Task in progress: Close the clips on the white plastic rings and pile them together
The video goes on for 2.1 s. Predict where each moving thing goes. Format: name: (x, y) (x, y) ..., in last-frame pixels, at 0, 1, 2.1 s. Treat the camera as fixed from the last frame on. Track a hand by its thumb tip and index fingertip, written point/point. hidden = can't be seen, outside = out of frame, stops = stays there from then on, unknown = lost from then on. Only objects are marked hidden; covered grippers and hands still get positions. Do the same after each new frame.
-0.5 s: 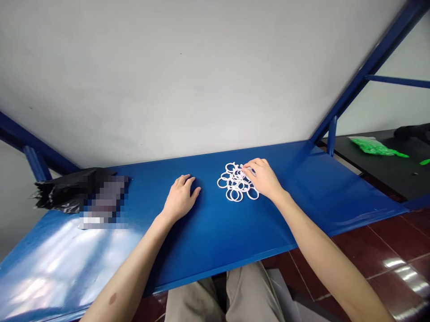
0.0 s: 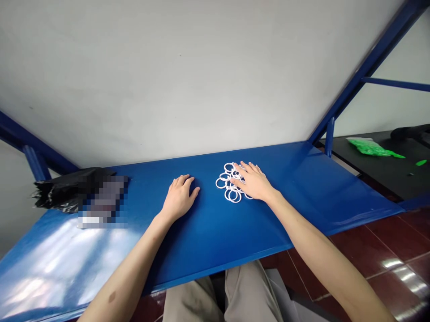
right hand: (232, 180)/(234, 163) (235, 177)/(237, 178) (224, 179)/(227, 180)

